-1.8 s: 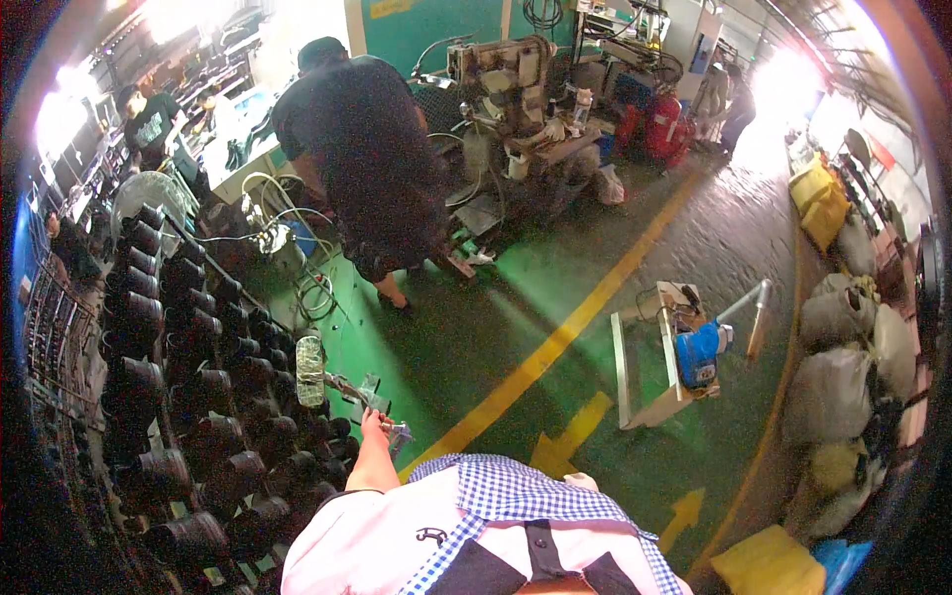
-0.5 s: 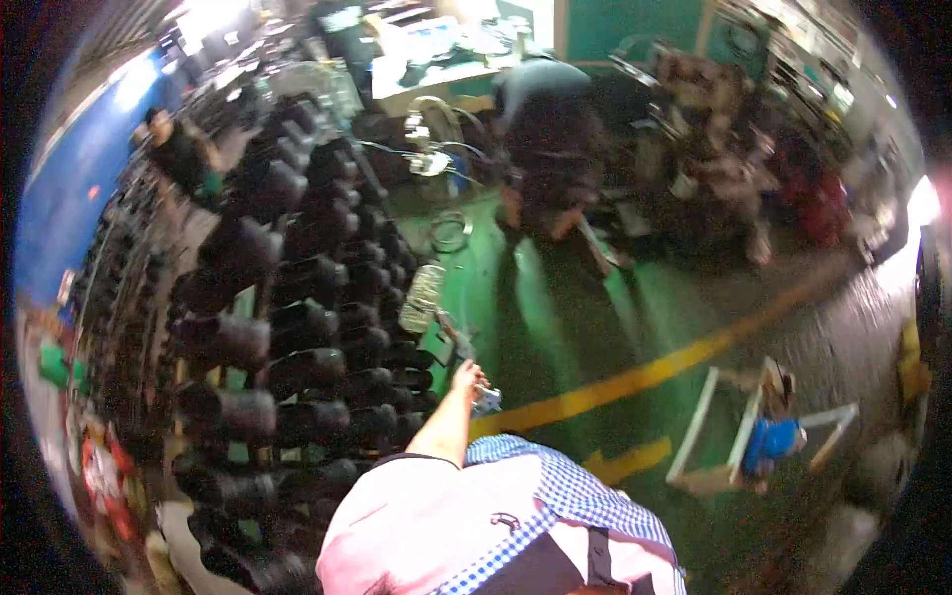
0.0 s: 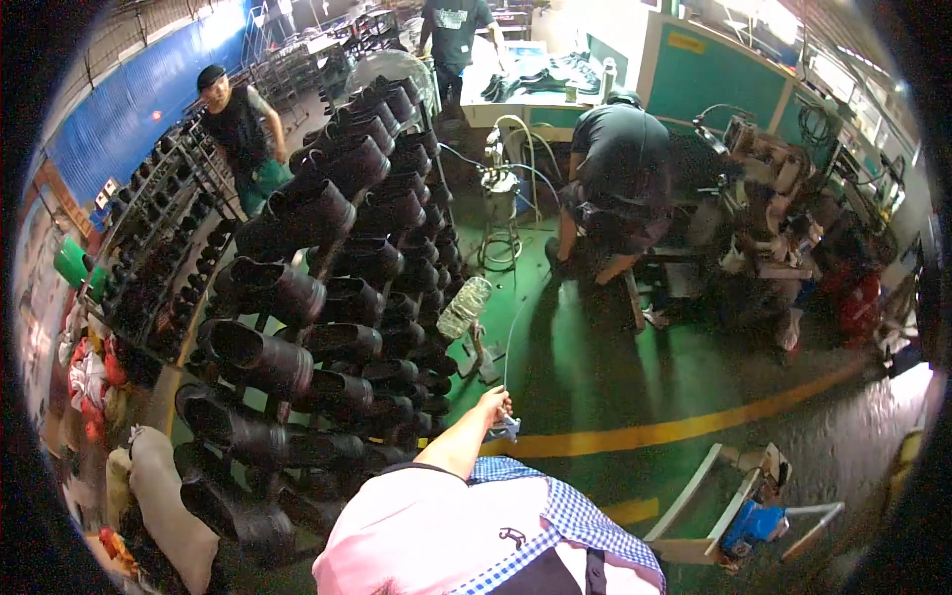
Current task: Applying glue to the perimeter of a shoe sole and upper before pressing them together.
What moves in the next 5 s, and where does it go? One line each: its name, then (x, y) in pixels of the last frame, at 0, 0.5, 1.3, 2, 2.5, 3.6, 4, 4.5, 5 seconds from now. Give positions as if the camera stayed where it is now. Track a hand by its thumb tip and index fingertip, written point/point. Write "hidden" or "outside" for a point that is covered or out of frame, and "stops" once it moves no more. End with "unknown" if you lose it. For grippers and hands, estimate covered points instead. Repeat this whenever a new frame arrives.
spray gun with plastic bottle: (478, 345) (485, 350) (501, 352) (501, 348) (510, 344) (510, 324) stops
left hand: (507, 392)/(504, 384) (513, 380)/(510, 388) (527, 380)/(525, 386) (519, 382)/(519, 388) (519, 376)/(522, 378) (509, 344)/(515, 344) (518, 339)/(524, 339) (519, 343)/(524, 342) (526, 340)/(530, 340)
right hand: (598, 507)/(594, 517) (598, 517)/(594, 524) (589, 534)/(583, 541) (594, 536)/(592, 540) (599, 532)/(597, 537) (629, 447)/(632, 450) (637, 432)/(638, 434) (640, 424)/(641, 429) (638, 435)/(640, 437)

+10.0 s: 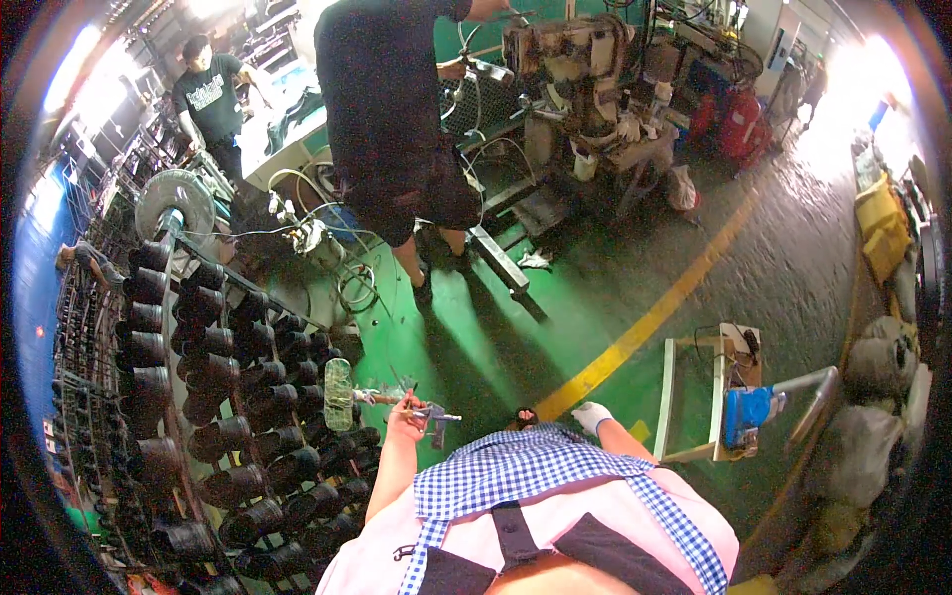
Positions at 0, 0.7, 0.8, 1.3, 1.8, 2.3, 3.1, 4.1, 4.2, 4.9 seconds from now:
spray gun with plastic bottle: (378, 397) (379, 398) (379, 398) (379, 397) (379, 396) (381, 391) (384, 377) stops
right hand: (570, 412)/(574, 411) (569, 415)/(573, 415) (570, 415)/(573, 416) (573, 418)/(576, 422) (570, 414)/(571, 414) (587, 428)/(593, 431) (565, 384)/(570, 387) stops

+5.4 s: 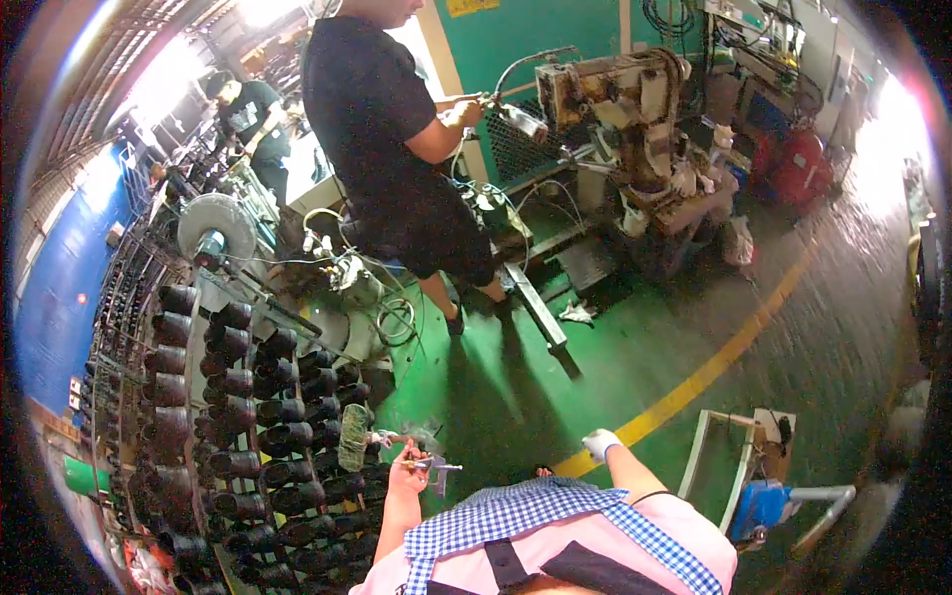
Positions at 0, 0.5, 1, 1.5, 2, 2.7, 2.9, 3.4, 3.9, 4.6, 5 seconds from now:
left hand: (404, 444)/(409, 440) (401, 429)/(405, 432) (409, 400)/(411, 408) (412, 396)/(413, 402) (413, 402)/(413, 409) (413, 424)/(413, 427) (414, 430)/(415, 432) (420, 448)/(424, 450) (397, 438)/(398, 446) (409, 406)/(409, 412) (420, 409)/(425, 413)
right hand: (580, 441)/(588, 441) (521, 334)/(523, 323) (627, 459)/(634, 460) (580, 424)/(584, 423) (604, 439)/(607, 444) (582, 461)/(589, 461) (582, 461)/(584, 458) (591, 482)/(594, 479) (537, 409)/(544, 411) (592, 439)/(601, 444) (603, 361)/(609, 366)

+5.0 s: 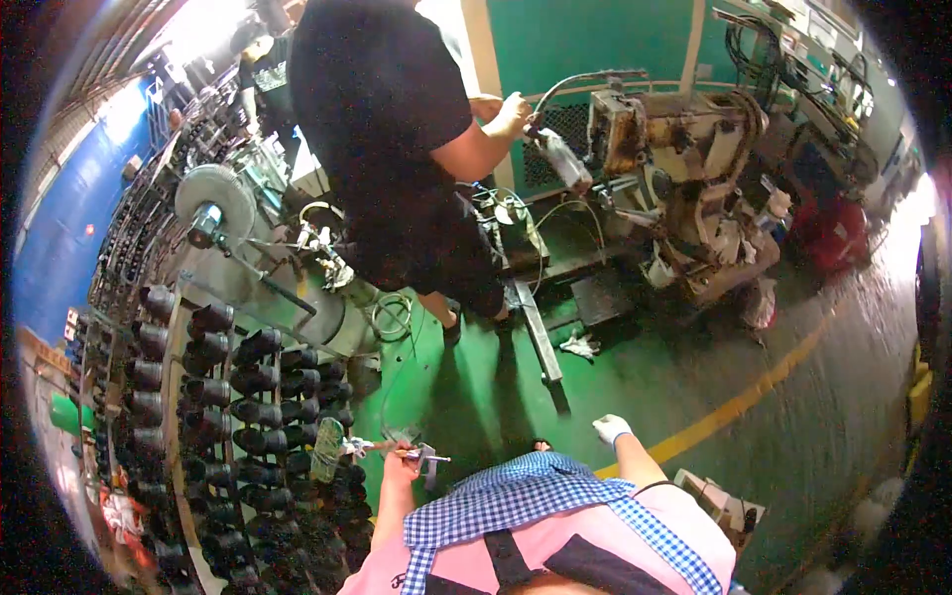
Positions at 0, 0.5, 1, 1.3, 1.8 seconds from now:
left hand: (396, 438)/(400, 445) (395, 453)/(401, 458) (382, 455)/(387, 463) (388, 449)/(394, 455) (417, 456)/(421, 454)
right hand: (592, 424)/(598, 427) (561, 420)/(567, 415) (543, 427)/(550, 428) (560, 436)/(567, 440) (582, 444)/(589, 443)

